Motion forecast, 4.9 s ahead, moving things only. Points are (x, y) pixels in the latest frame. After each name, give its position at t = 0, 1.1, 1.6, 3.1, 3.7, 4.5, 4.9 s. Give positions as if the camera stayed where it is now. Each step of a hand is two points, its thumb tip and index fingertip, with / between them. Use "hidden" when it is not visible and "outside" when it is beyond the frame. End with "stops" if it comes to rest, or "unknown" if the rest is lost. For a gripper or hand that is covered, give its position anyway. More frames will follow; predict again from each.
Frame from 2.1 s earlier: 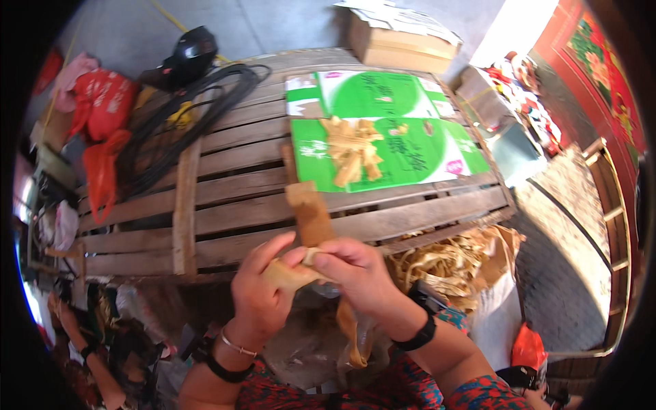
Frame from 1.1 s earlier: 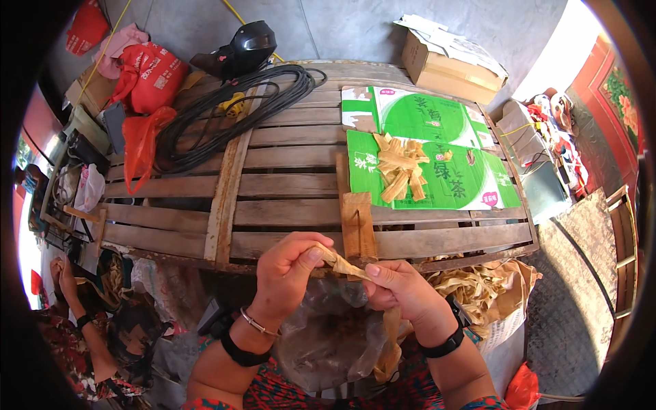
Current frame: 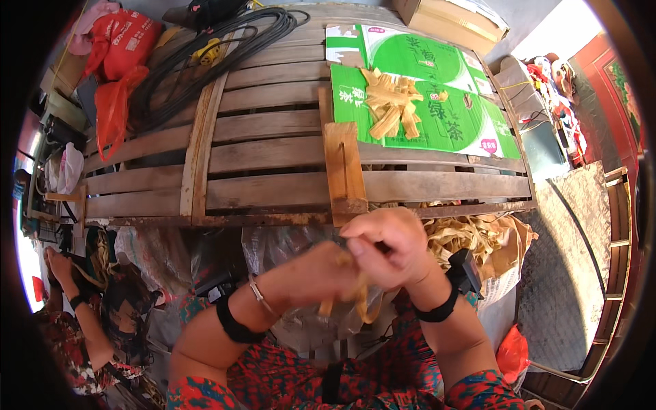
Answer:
tan tofu skin strip: (359, 297) (329, 230) (340, 199) (328, 229) (305, 220) (406, 240) (315, 242)
left hand: (372, 279)/(374, 280) (299, 207)/(306, 214) (325, 194)/(324, 195) (321, 229)/(328, 217) (327, 232)/(328, 222) (343, 241)/(344, 241) (342, 253)/(333, 231)
right hand: (349, 239)/(345, 234) (350, 217)/(344, 251) (358, 196)/(362, 198) (332, 233)/(340, 230) (337, 222)/(339, 249) (331, 243)/(326, 230) (326, 240)/(324, 254)

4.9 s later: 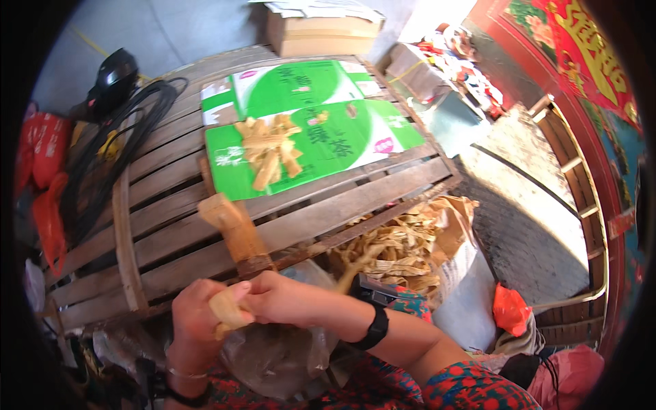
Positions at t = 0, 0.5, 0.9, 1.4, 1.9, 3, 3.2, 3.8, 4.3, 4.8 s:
tan tofu skin strip: (230, 309) (235, 294) (221, 293) (240, 255) (316, 266) (228, 299) (225, 284) (246, 252) (319, 283) (240, 316)
left hand: (253, 313)/(238, 296) (237, 300)/(236, 288) (195, 288)/(198, 286) (224, 258)/(227, 252) (259, 304)/(260, 297) (209, 292)/(214, 289) (201, 280)/(205, 273) (231, 250)/(233, 252) (260, 304)/(263, 305) (253, 313)/(247, 295)
right hand: (242, 303)/(246, 315) (241, 299)/(257, 295) (244, 278)/(257, 307) (259, 248)/(266, 250) (239, 306)/(240, 301) (243, 279)/(254, 309) (247, 265)/(255, 300) (260, 241)/(271, 234) (238, 305)/(228, 300) (239, 298)/(239, 310)

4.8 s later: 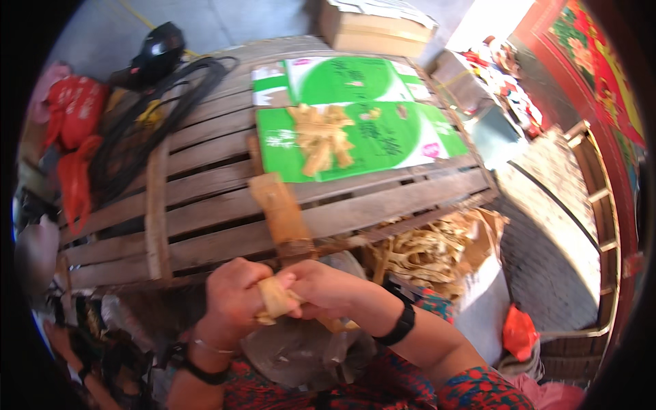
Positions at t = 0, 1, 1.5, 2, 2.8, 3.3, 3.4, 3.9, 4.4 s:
tan tofu skin strip: (275, 297) (266, 261) (284, 235) (299, 343) (272, 280) (265, 265) (256, 266) (286, 234) (277, 302)
left hand: (289, 296)/(289, 277) (255, 266)/(261, 261) (274, 231)/(276, 225) (326, 315)/(323, 313) (278, 283)/(277, 271) (240, 257)/(247, 257) (262, 267)/(265, 263) (271, 234)/(271, 232) (279, 271)/(287, 270)
right hand: (274, 279)/(272, 292) (284, 265)/(290, 284) (307, 224)/(314, 223) (282, 297)/(279, 292) (276, 285)/(279, 273) (291, 255)/(295, 289) (281, 262)/(285, 285) (301, 230)/(314, 227) (279, 281)/(279, 276)

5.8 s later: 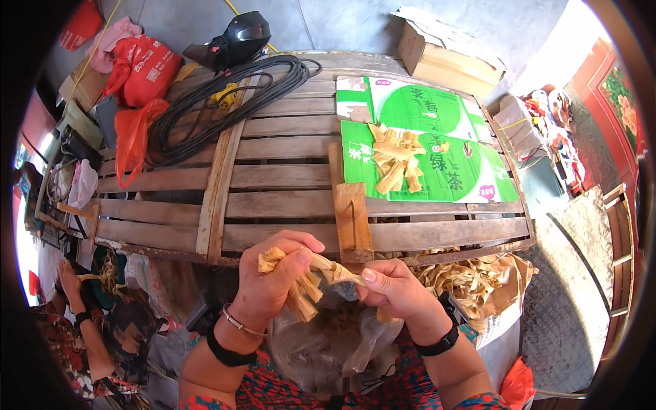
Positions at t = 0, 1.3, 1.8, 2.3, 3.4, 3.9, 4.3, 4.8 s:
tan tofu skin strip: (333, 271) (338, 269) (331, 318) (341, 294) (334, 265) (353, 239) (353, 249) (336, 292)
left hand: (306, 256)/(314, 256) (329, 252)/(329, 253) (362, 290)/(370, 298) (349, 306)/(366, 281) (316, 256)/(322, 251) (338, 239)/(337, 241) (334, 254)/(332, 248) (341, 271)/(350, 282)
right hand: (367, 267)/(359, 295) (346, 270)/(350, 258) (333, 317)/(347, 302) (341, 285)/(338, 308) (362, 260)/(352, 285) (368, 233)/(377, 236) (365, 247)/(372, 253) (348, 286)/(350, 276)

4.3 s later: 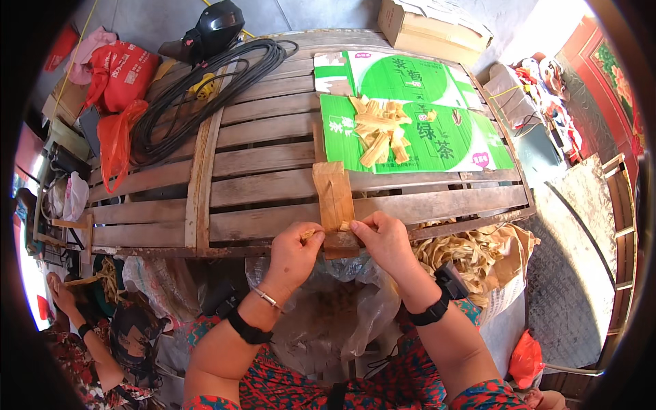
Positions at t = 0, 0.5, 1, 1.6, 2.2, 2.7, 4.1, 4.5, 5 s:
tan tofu skin strip: (342, 228) (323, 275) (337, 285) (329, 272) (309, 256) (344, 227) (320, 259) (316, 263) (312, 246)
left hand: (322, 234)/(320, 228) (327, 252)/(339, 262) (351, 302)/(356, 274) (326, 275)/(335, 264) (326, 270)/(327, 259) (311, 224)/(309, 229) (323, 271)/(331, 249) (318, 259)/(321, 257) (288, 236)/(289, 212)
right hand: (354, 225)/(363, 230) (333, 267)/(334, 257) (335, 277)/(340, 290) (333, 272)/(339, 268) (335, 261)/(341, 282) (357, 224)/(369, 221) (334, 258)/(332, 258) (330, 258)/(335, 268) (345, 253)/(355, 283)

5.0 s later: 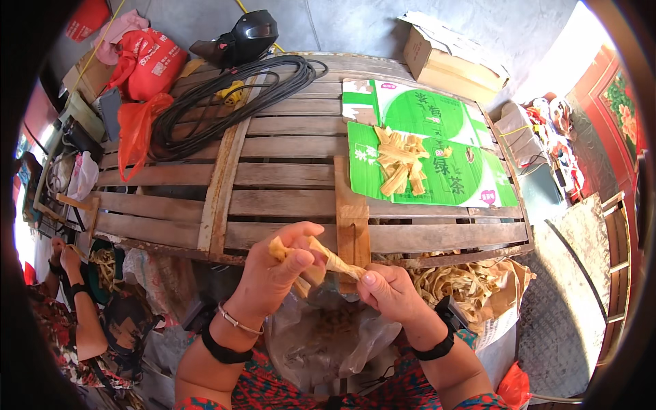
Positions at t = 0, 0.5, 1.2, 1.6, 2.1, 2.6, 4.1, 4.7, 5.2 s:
tan tofu skin strip: (336, 263) (350, 258) (433, 184) hidden hidden hidden hidden hidden hidden
long tan tofu skin strip: hidden hidden hidden hidden (465, 309) (478, 335) hidden (381, 311) (476, 322)
left hand: (318, 252)/(317, 230) (334, 254)/(334, 251) (340, 335)/(348, 314) (346, 335)/(353, 315) (353, 338)/(365, 320) (458, 356)/(473, 305) (493, 335)/(514, 287) (442, 406)/(439, 380) outside/(370, 372)
right hand: (365, 273)/(369, 302) (366, 255)/(364, 259) (414, 197)/(416, 191) (443, 286)/(439, 279) (467, 306)/(467, 313) (505, 346)/(504, 339) unknown

